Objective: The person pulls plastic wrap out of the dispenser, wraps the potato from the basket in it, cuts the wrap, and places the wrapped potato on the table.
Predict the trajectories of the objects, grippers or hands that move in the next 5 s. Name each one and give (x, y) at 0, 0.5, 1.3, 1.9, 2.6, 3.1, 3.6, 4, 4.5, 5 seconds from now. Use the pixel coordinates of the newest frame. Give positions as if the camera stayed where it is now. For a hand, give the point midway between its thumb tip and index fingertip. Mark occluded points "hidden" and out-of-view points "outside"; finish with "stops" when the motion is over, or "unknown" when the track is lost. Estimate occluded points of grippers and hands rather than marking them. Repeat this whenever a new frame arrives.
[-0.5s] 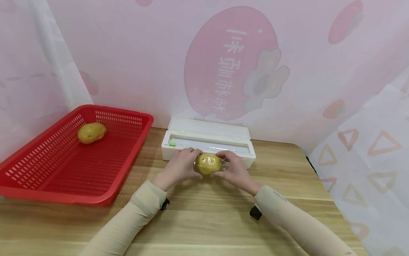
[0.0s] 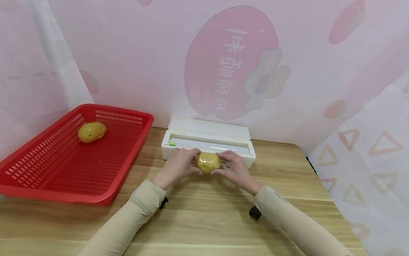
yellow potato: (208, 162) (209, 162) (209, 161) (208, 162) (208, 164) (207, 167) (207, 167) (206, 167) (210, 183) (210, 183)
clear plastic wrap sheet: (208, 157) (209, 157) (209, 157) (208, 157) (208, 160) (207, 162) (207, 161) (204, 163) (202, 172) (202, 172)
left hand: (194, 165) (196, 167) (194, 162) (195, 164) (198, 167) (195, 170) (195, 167) (179, 148) (171, 144) (170, 143)
right hand: (205, 164) (207, 162) (207, 163) (208, 164) (208, 165) (206, 163) (206, 162) (204, 160) (183, 149) (187, 146)

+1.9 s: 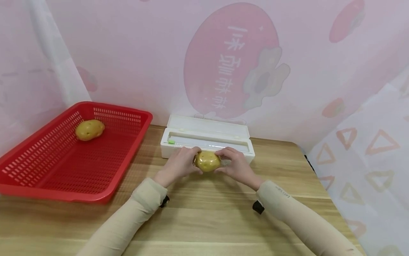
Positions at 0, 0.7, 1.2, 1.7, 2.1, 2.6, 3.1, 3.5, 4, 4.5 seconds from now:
yellow potato: (207, 161) (207, 163) (206, 166) (206, 165) (205, 166) (209, 182) stops
clear plastic wrap sheet: (208, 156) (207, 158) (206, 160) (206, 160) (203, 161) (201, 170) stops
left hand: (194, 163) (197, 166) (194, 168) (194, 165) (178, 146) (170, 143) (169, 142) (168, 142) (170, 143) (171, 143)
right hand: (207, 163) (207, 163) (206, 161) (205, 161) (203, 159) (182, 147) (186, 145) (186, 144) (174, 140) (166, 142)

